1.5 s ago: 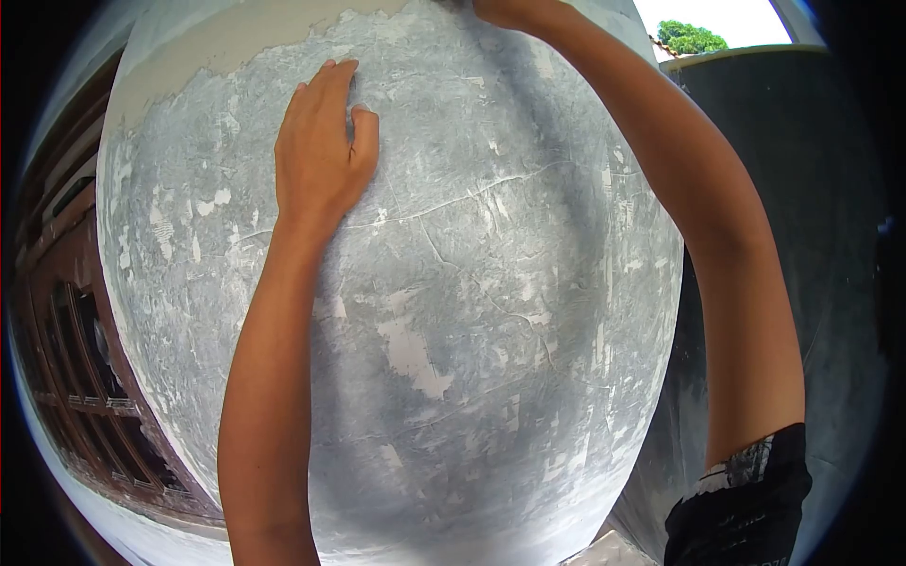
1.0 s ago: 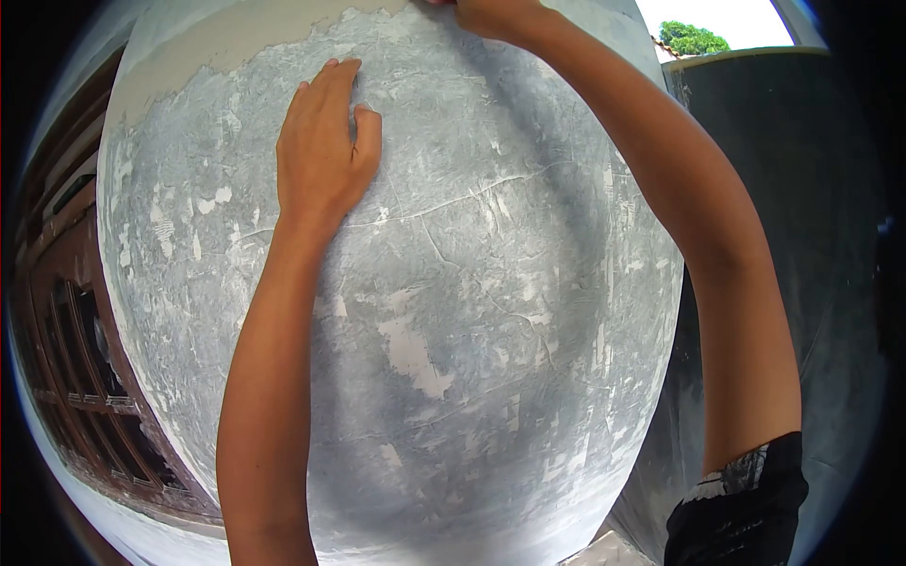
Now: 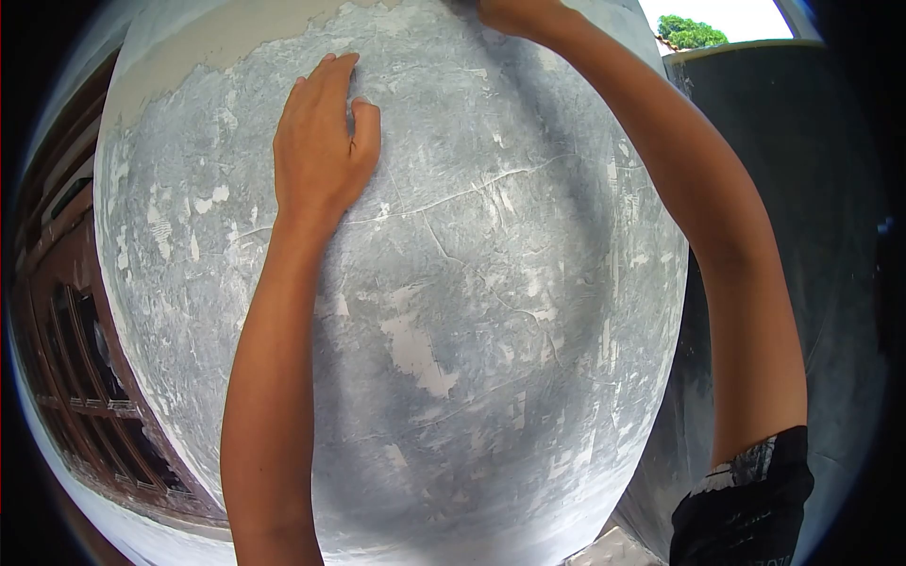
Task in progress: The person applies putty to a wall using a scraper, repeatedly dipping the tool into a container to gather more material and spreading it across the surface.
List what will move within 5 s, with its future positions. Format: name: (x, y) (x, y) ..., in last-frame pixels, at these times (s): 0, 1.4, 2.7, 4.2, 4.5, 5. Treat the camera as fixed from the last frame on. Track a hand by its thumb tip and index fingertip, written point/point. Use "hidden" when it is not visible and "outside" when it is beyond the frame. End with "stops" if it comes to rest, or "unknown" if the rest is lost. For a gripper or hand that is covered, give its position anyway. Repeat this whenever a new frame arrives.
pink plastic putty scraper: (464, 4) hidden (426, 21) (430, 16) (446, 0) (434, 5)
right hand: outside/(469, 6) outside (457, 37)/(457, 40) (454, 36)/(455, 39) (448, 0)/(461, 6) (436, 4)/(446, 13)

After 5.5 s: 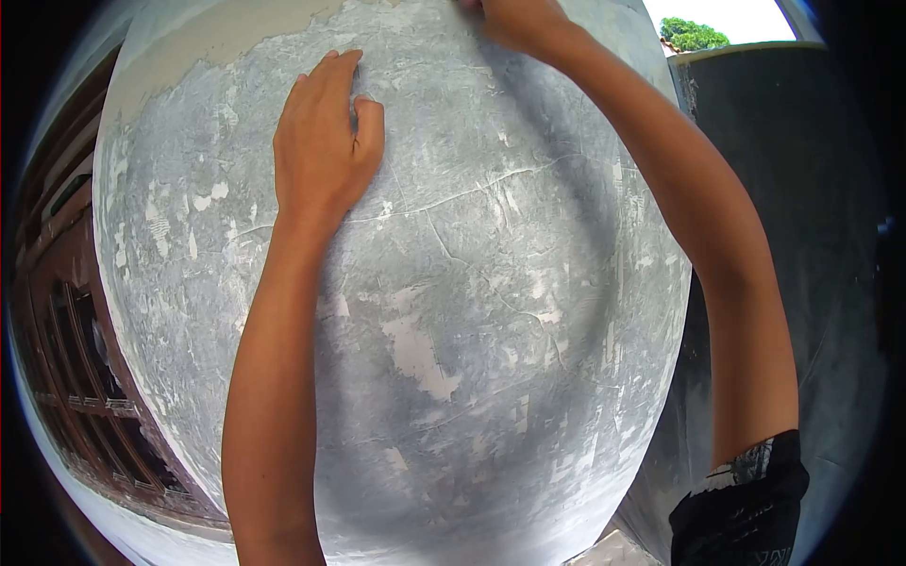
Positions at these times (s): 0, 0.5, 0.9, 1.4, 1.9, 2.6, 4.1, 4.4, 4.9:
pink plastic putty scraper: (469, 4) (466, 3) outside hidden hidden (370, 39) (599, 308) (646, 424) (635, 513)
left hand: (357, 99)/(355, 54) (356, 99)/(357, 54) (356, 98)/(354, 53) (355, 99)/(355, 54) (356, 100)/(356, 54) (356, 98)/(354, 54) (380, 220)/(387, 164) (529, 426)/(528, 376) (593, 522)/(582, 506)
right hand: (472, 6)/(473, 12) (470, 5)/(475, 13) outside outside outside (403, 53)/(392, 47) (607, 331)/(598, 345) (660, 429)/(643, 438) (641, 513)/(633, 512)

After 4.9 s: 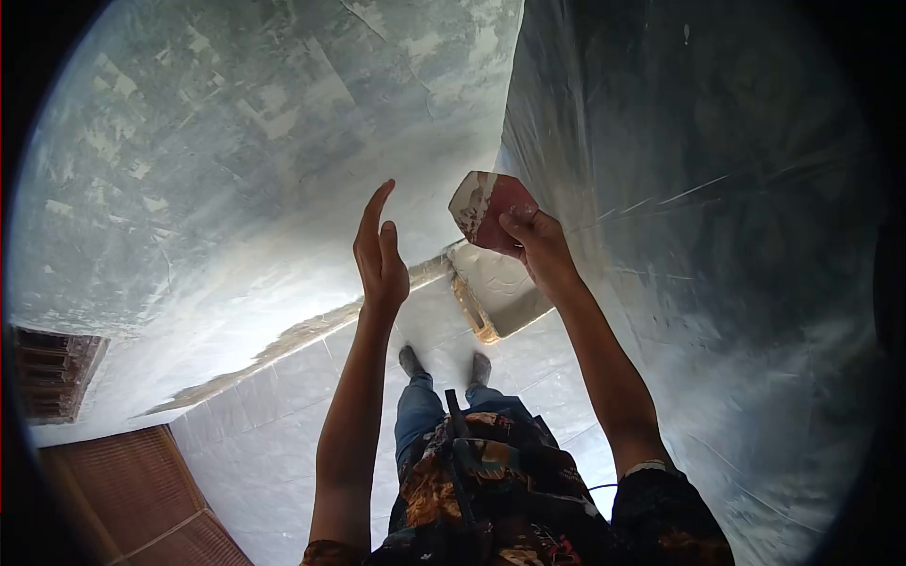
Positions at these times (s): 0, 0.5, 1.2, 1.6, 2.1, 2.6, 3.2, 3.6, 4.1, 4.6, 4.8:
pink plastic putty scraper: (491, 211) (506, 266) (479, 259) (470, 257) (482, 271) (484, 278) (395, 211) (261, 171) (73, 183) hidden hidden
left hand: (387, 217)/(387, 182) (430, 270)/(433, 251) (439, 285)/(440, 273) (436, 290)/(437, 277) (436, 292)/(436, 278) (418, 277)/(419, 265) (261, 229)/(275, 180) (103, 257)/(119, 154) unknown
right hand: (500, 214)/(492, 209) (508, 267)/(509, 269) (484, 260)/(487, 261) (473, 259)/(476, 254) (484, 269)/(483, 268) (495, 272)/(486, 275) (412, 217)/(397, 203) (287, 176)/(266, 159) (88, 193)/(77, 184) unknown

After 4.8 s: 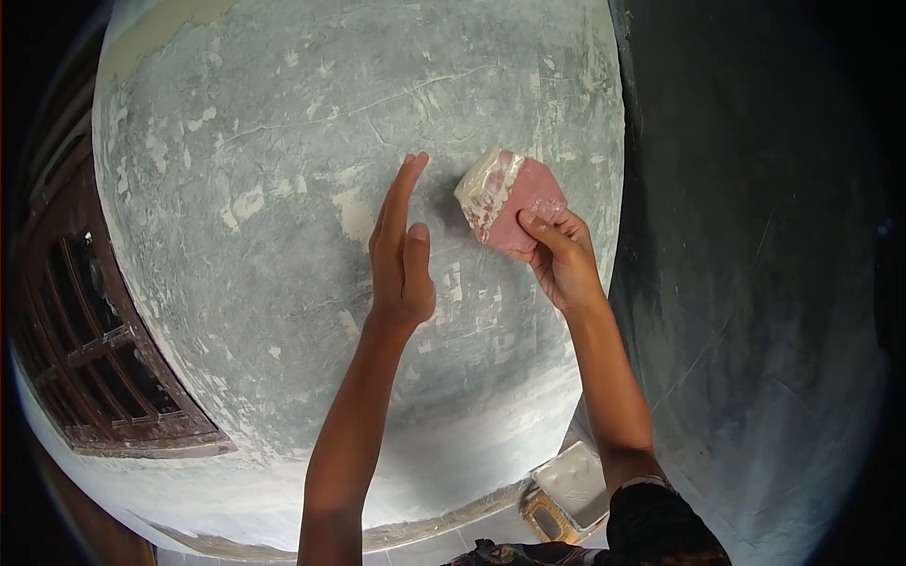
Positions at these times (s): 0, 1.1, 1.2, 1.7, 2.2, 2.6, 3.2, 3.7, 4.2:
pink plastic putty scraper: (510, 202) outside outside hidden hidden hidden outside outside outside
left hand: (419, 219)/(417, 159) (378, 16)/outside (378, 15)/outside (372, 16)/outside (371, 17)/outside (371, 18)/outside (374, 21)/outside (349, 20)/outside (338, 22)/outside
right hand: (528, 209)/(514, 199) outside outside outside outside outside outside outside outside

